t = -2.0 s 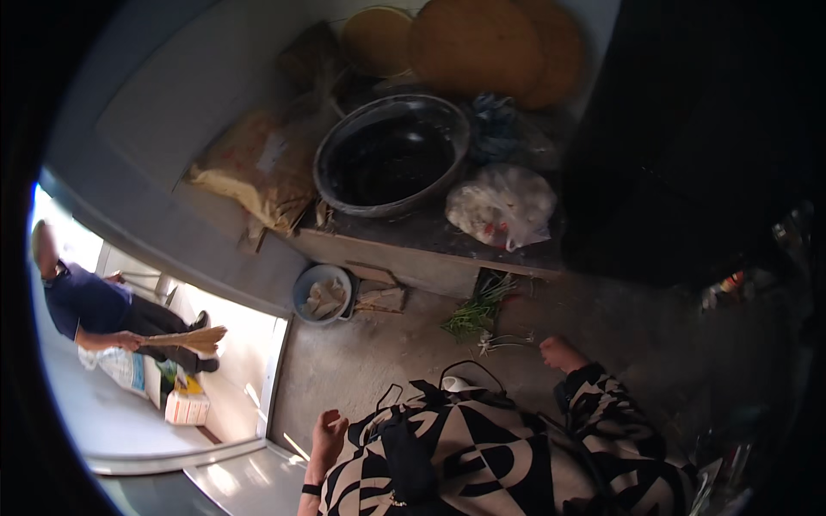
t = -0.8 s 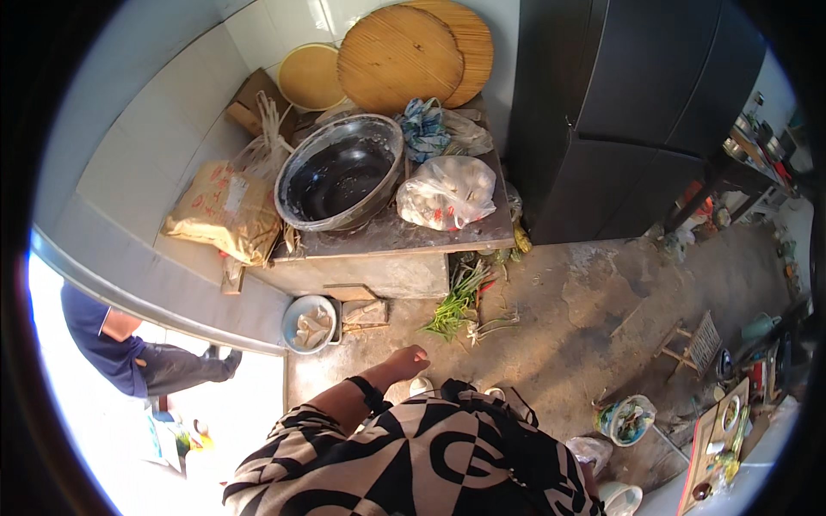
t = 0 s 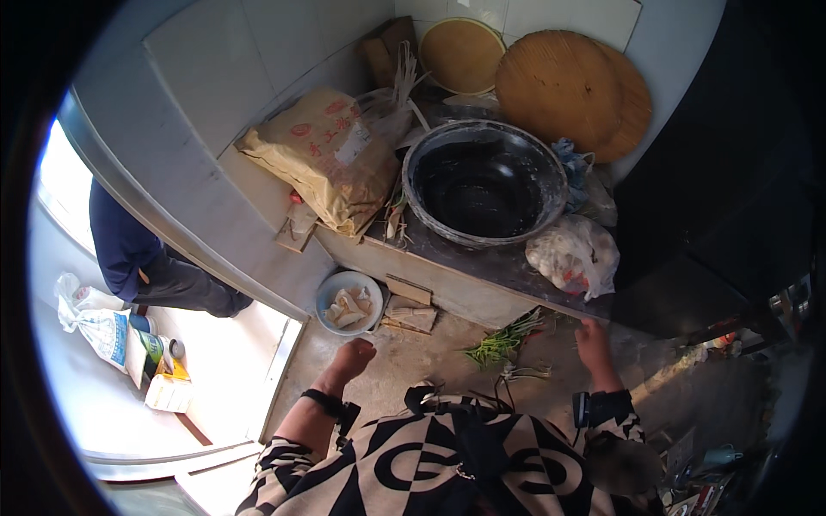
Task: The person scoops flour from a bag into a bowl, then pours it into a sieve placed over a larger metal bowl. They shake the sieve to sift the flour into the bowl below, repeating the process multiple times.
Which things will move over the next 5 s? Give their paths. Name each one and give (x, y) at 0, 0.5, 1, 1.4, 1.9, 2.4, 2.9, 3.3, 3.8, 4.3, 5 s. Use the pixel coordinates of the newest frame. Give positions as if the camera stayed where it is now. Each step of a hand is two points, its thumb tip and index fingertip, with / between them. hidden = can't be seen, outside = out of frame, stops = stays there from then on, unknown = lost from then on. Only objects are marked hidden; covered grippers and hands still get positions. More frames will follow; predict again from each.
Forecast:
round metal flour sieve: (465, 114) (465, 114) (465, 114) (467, 116) (465, 113) (496, 104) (489, 189) (487, 197) (529, 212) hidden hidden
left hand: (373, 352)/(369, 349) (367, 220)/(363, 212) (417, 119)/(419, 117) (435, 127)/(440, 123) (439, 129)/(437, 128) (453, 136)/(452, 132) (449, 217)/(447, 218) (443, 212)/(439, 213) (546, 291)/(554, 282) (559, 359)/(557, 358) (686, 369)/(681, 365)
right hand: (576, 333)/(582, 321) (540, 254)/(550, 225) unknown

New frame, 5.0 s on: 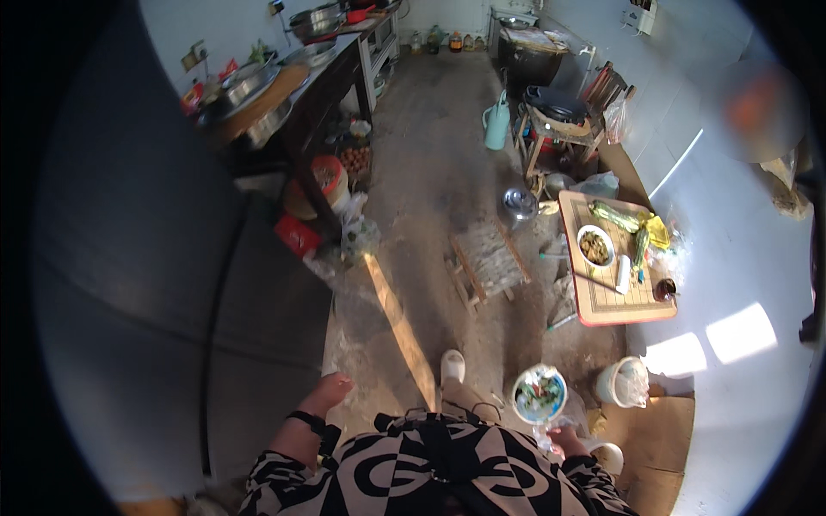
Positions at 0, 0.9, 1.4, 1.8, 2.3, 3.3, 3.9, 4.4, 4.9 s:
left hand: (351, 383)/(348, 384) (359, 189)/(356, 193) (380, 118)/(376, 125) (382, 104)/(380, 109) (420, 66)/(418, 69) (446, 39)/(445, 41) (450, 34)/(448, 36) stops
right hand: (544, 432)/(546, 433) (508, 234)/(513, 241) (504, 151)/(506, 156) (501, 74)/(505, 78) (526, 47)/(528, 50) (543, 32)/(542, 34) (559, 47)/(560, 49) (563, 53)/(563, 54) (560, 39)/(560, 40)

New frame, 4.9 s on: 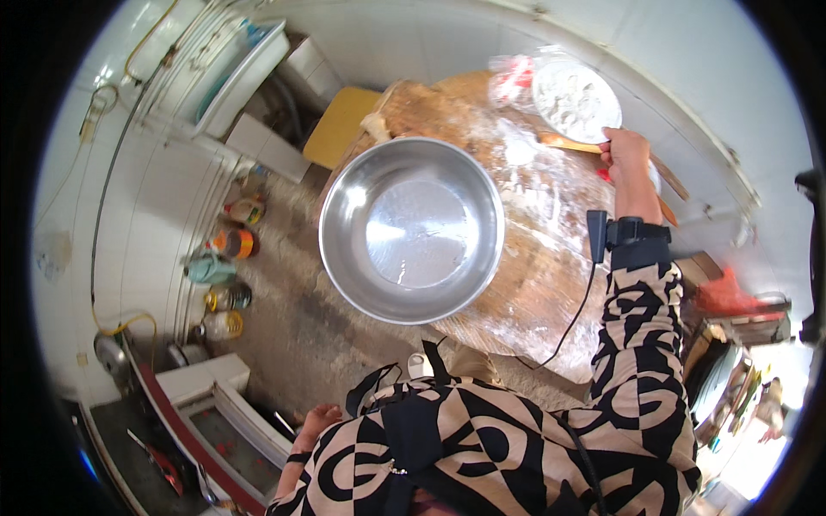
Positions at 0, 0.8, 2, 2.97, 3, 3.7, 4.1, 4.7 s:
small white bowl: (576, 102) (590, 511) outside outside outside hidden hidden hidden
left hand: (336, 408)/(338, 409) (490, 436)/(498, 416) outside outside outside (717, 480)/(716, 478) (729, 456)/(728, 455) (744, 461)/(743, 458)
right hand: (603, 129)/(603, 134) (593, 508)/(589, 505) outside outside outside outside unknown

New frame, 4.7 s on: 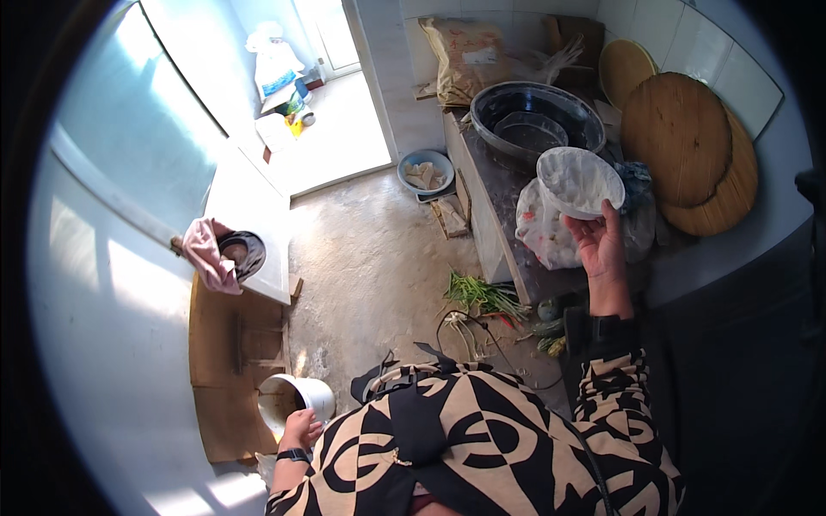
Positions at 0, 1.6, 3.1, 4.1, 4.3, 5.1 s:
round metal flour sieve: (530, 132) (530, 132) (530, 132) (545, 146) (549, 145) (556, 142)
small white bowl: (580, 182) (546, 125) (434, 70) (440, 66) stops
left hand: (313, 409)/(314, 411) (328, 174)/(324, 183) (412, 63)/(432, 75) (421, 60)/(436, 70) (424, 59)/(439, 68) unknown
right hand: (607, 202)/(593, 197) (536, 141)/(558, 120) (473, 82)/(472, 98) (538, 155)/(552, 162) (539, 151)/(558, 162) (539, 148)/(555, 159)

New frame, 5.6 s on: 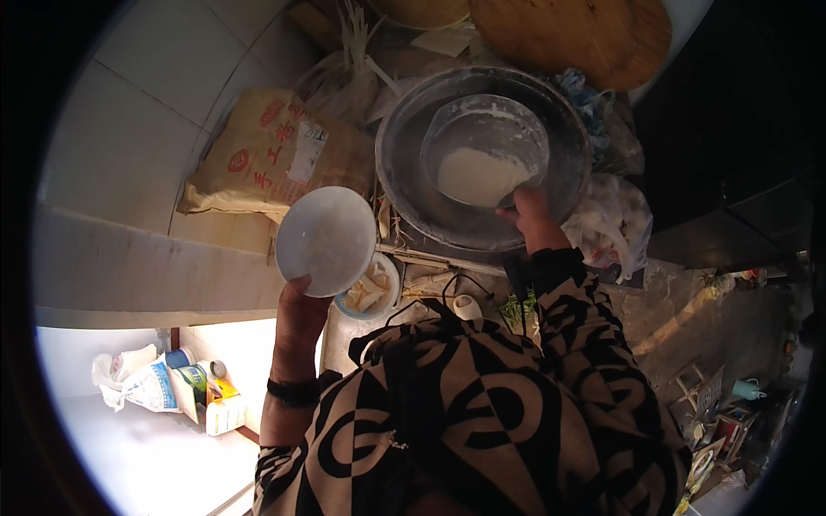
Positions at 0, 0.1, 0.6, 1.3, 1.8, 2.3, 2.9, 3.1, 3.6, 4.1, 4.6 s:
round metal flour sieve: (484, 151) (498, 144) (479, 147) (484, 131) (472, 128) (478, 124) (468, 141) (473, 161) (487, 161) hidden hidden
small white bowl: (325, 241) (325, 242) (322, 244) (323, 245) (324, 245) (327, 244) (328, 250) (328, 253) (301, 300) (244, 410) (208, 420)
right hand: (513, 177)/(522, 173) (514, 180)/(520, 175) (504, 184)/(508, 176) (506, 171)/(525, 164) (487, 177)/(495, 161) (502, 174)/(519, 155) (508, 172)/(522, 154) (509, 182)/(507, 176) (537, 175)/(531, 168) (289, 322)/(294, 312) (200, 396)/(209, 392)

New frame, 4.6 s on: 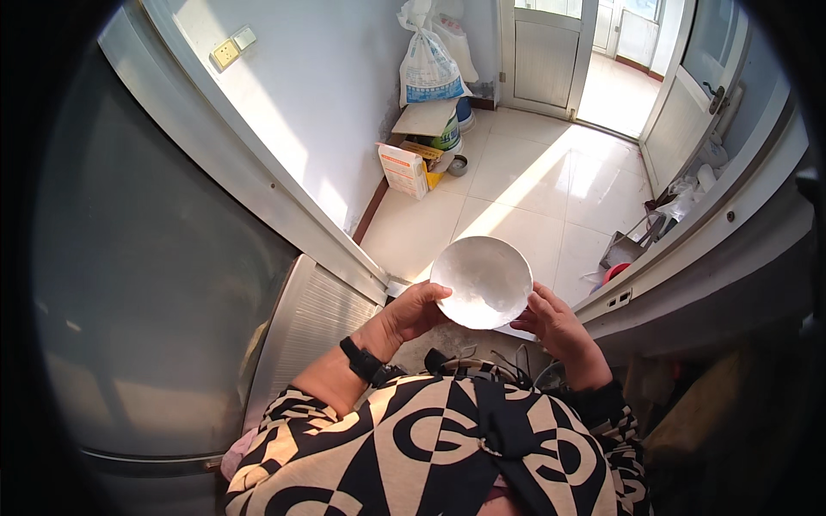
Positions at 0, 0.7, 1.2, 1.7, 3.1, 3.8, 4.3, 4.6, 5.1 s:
small white bowl: (481, 283) (533, 150) (534, 85) (537, 43) (436, 21) hidden hidden hidden hidden
white flour sack with red print: (456, 46) (456, 46) (456, 46) (456, 46) (446, 55) (454, 57) (450, 60) stops
left hand: (451, 289)/(469, 281) (512, 143)/(525, 156) (490, 80)/(494, 93) (464, 31)/(460, 33) (444, 20)/(447, 20) (439, 19)/(440, 18) stops
right hand: (533, 295)/(519, 283) (557, 157)/(547, 157) (551, 83)/(545, 91) (552, 41)/(545, 46) (436, 12)/(438, 18) (433, 37)/(433, 37) (430, 41)/(431, 43) (430, 39)/(431, 45) (436, 32)/(432, 39)

